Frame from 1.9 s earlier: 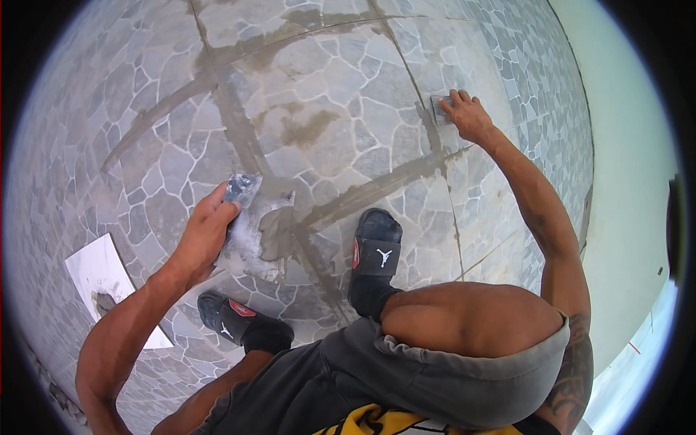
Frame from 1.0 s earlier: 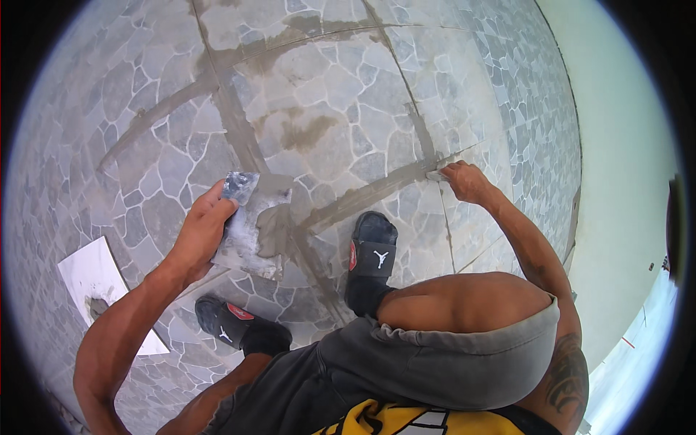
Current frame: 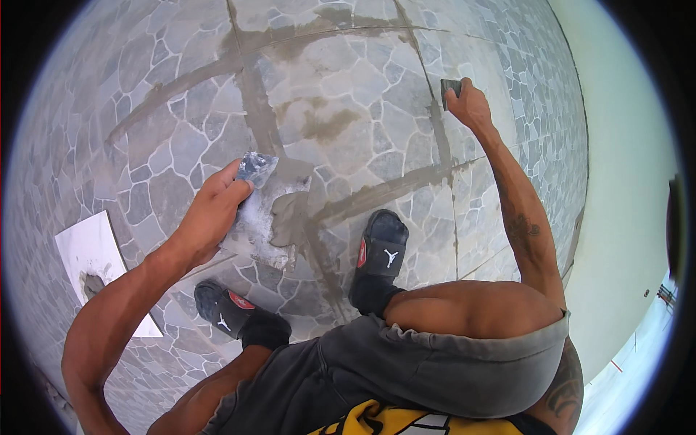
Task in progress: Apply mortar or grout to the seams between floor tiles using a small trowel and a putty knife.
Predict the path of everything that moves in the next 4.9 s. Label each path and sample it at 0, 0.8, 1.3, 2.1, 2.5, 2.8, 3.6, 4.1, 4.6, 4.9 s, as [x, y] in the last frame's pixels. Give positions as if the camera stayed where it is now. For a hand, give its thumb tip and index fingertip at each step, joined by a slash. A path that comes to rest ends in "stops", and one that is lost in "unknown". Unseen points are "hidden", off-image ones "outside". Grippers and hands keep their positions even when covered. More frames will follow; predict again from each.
flat metal trowel with mortar: [270, 211] [262, 212] [273, 212] [259, 207] [257, 151] [261, 139] [244, 140] [235, 200] [222, 197] [225, 195]
small gray putty knife: [450, 92] [437, 59] [409, 55] [419, 23] [366, 42] [328, 88] [408, 81] [427, 42] [416, 26] [411, 18]
left hand: [250, 188]/[267, 168] [241, 190]/[260, 171] [252, 188]/[270, 170] [239, 185]/[256, 165] [234, 129]/[251, 120] [240, 111]/[260, 105] [218, 117]/[237, 107] [207, 177]/[222, 158] [195, 175]/[209, 158] [199, 173]/[213, 156]
right hand: [443, 93]/[454, 93] [428, 64]/[439, 65] [412, 55]/[423, 54] [417, 21]/[428, 20] [389, 54]/[378, 41] [390, 99]/[332, 74] [438, 92]/[426, 74] [428, 37]/[437, 37] [412, 20]/[421, 22] [408, 15]/[419, 17]

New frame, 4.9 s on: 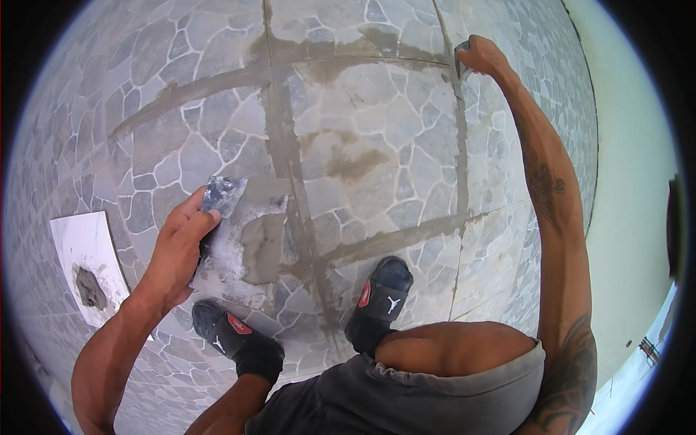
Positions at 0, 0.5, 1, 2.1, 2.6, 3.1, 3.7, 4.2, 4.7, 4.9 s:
flat metal trowel with mortar: [244, 239] [260, 234] [253, 246] [272, 224] [261, 250] [261, 265] [264, 248] [285, 241] [276, 262] [279, 260]
small gray putty knife: [461, 55] [471, 92] [461, 96] [465, 114] [472, 230] [484, 114] [459, 112] [471, 212] [460, 137] [485, 120]
left hand: [218, 215]/[233, 189] [236, 209]/[254, 186] [227, 221]/[247, 197] [247, 192]/[261, 164] [235, 225]/[257, 188] [235, 247]/[255, 209] [245, 221]/[254, 189] [263, 213]/[284, 183] [256, 237]/[274, 203] [256, 237]/[273, 206]
right hand: [460, 52]/[470, 55] [471, 95]/[480, 92] [462, 94]/[468, 101] [486, 128]/[472, 112] [491, 234]/[480, 223] [496, 122]/[494, 115] [475, 127]/[464, 110] [486, 218]/[475, 206] [463, 130]/[467, 137] [483, 122]/[487, 119]

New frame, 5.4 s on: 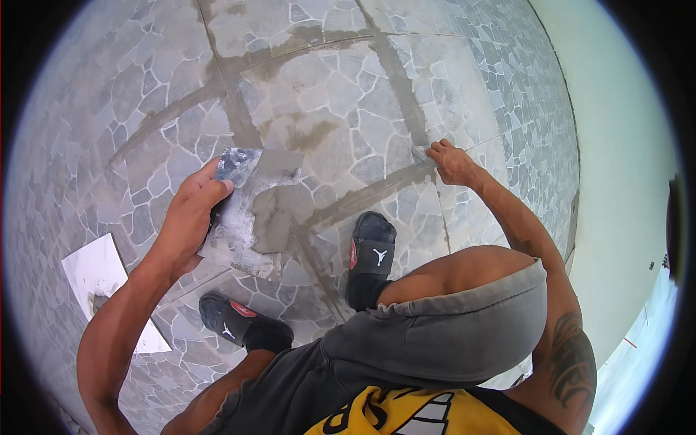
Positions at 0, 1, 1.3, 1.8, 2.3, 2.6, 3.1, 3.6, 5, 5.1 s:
flat metal trowel with mortar: [253, 209] [235, 220] [229, 207] [177, 215] [74, 272] [82, 211] [142, 142] [157, 136] [162, 160] [160, 166]
small gray putty knife: [424, 156] [375, 30] [372, 53] [353, 45] [340, 44] [385, 32] [357, 37] [323, 44] [353, 59] [365, 51]
left hand: [230, 185]/[246, 164] [212, 201]/[228, 183] [202, 188]/[219, 171] [134, 205]/[142, 191] [45, 285]/[55, 263] [43, 217]/[58, 202] [102, 132]/[110, 137] [123, 133]/[134, 125] [123, 156]/[134, 154] [124, 158]/[134, 157]
right hand: [444, 161]/[432, 150] [387, 44]/[382, 32] [394, 56]/[381, 45] [370, 59]/[364, 50] [349, 59]/[345, 52] [382, 40]/[388, 39] [350, 40]/[364, 42] [327, 44]/[331, 50] [373, 70]/[357, 52] [385, 63]/[370, 42]

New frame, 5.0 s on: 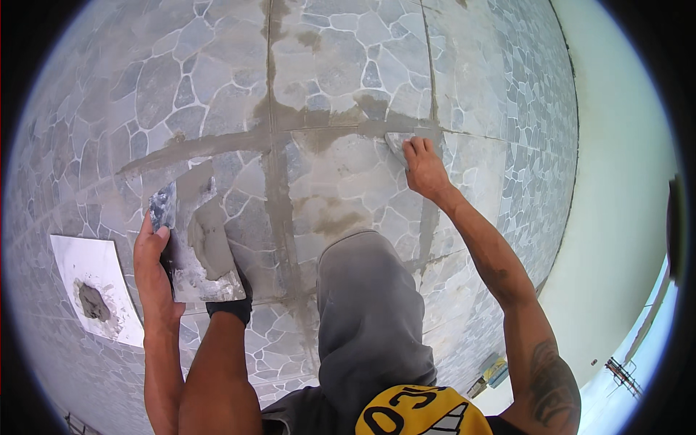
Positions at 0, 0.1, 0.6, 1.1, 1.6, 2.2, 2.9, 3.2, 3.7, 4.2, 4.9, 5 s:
flat metal trowel with mortar: [197, 236] [193, 239] [200, 237] [193, 240] [199, 234] [202, 234] [206, 238] [213, 234] [214, 233] [206, 243] [212, 235] [211, 240]
small gray putty knife: [400, 146] [414, 141] [430, 136] [434, 128] [411, 126] [354, 151] [368, 139] [354, 124] [328, 143] [357, 129] [311, 112] [306, 115]
left hand: [155, 232]/[159, 207] [155, 231]/[158, 208] [159, 230]/[163, 207] [154, 236]/[163, 208] [160, 227]/[167, 199] [162, 231]/[169, 202] [169, 232]/[174, 205] [173, 231]/[180, 204] [175, 229]/[185, 199] [170, 239]/[180, 208] [175, 231]/[185, 198] [174, 234]/[185, 202]
right hand: [413, 164]/[407, 141] [427, 161]/[423, 136] [433, 159]/[436, 138] [428, 132]/[436, 133] [417, 126]/[414, 130] [361, 149]/[360, 140] [376, 164]/[367, 135] [368, 147]/[360, 122] [341, 155]/[332, 141] [369, 149]/[368, 134] [310, 126]/[319, 116] [314, 135]/[316, 119]

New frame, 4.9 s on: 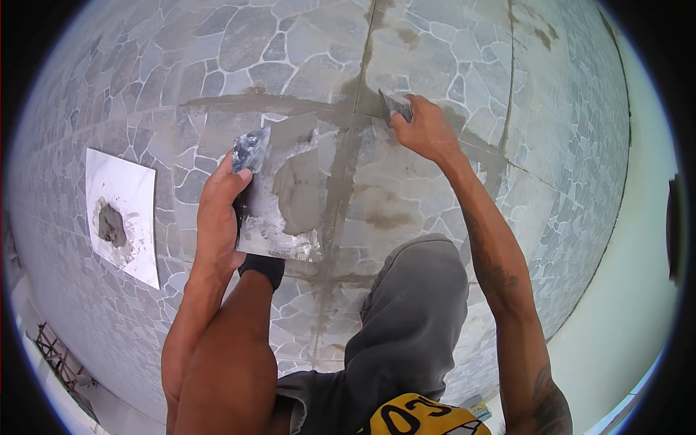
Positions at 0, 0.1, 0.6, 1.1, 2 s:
flat metal trowel with mortar: [280, 189] [277, 194] [269, 192] stops
small gray putty knife: [396, 107] [390, 108] [384, 127] [353, 138] [360, 106]
left hand: [244, 173]/[260, 145] [241, 176]/[258, 150] [236, 173]/[256, 144] [231, 184]/[247, 154] [231, 181]/[248, 151]
right hand: [393, 119]/[402, 113] [394, 129]/[399, 114] [394, 151]/[392, 142] [373, 157]/[368, 146] [380, 127]/[374, 114]

